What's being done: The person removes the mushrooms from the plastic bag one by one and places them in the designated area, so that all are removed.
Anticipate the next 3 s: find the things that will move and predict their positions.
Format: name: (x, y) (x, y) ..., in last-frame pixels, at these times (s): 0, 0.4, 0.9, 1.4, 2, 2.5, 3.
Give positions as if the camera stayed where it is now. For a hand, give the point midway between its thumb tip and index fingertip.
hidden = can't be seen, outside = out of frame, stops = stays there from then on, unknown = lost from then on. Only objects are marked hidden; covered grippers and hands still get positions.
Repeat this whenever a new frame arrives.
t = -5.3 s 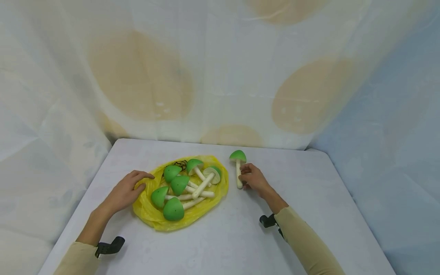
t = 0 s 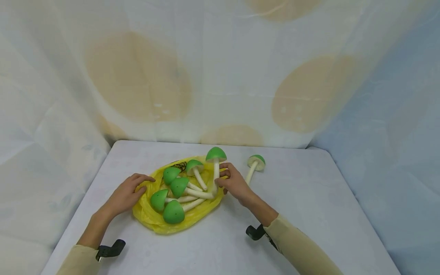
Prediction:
green-capped toy mushroom: (217, 163) (228, 159) (232, 163) stops
right hand: (217, 174) (229, 168) (233, 170) stops

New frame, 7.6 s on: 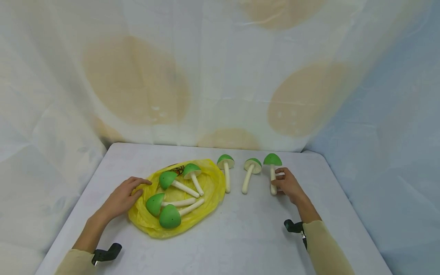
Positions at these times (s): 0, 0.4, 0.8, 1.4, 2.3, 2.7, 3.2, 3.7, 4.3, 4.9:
green-capped toy mushroom: (273, 169) (270, 172) (264, 172) (259, 170) stops
right hand: (274, 175) (273, 179) (268, 180) (264, 176) (264, 176) (264, 176) (264, 176) (266, 176) (244, 172) (207, 181)

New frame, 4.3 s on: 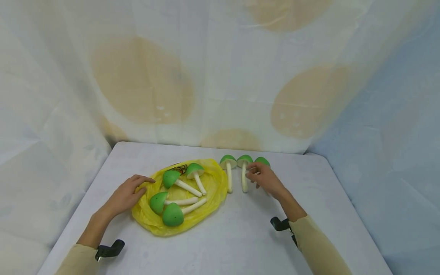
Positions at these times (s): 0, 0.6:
right hand: (247, 172) (209, 180)

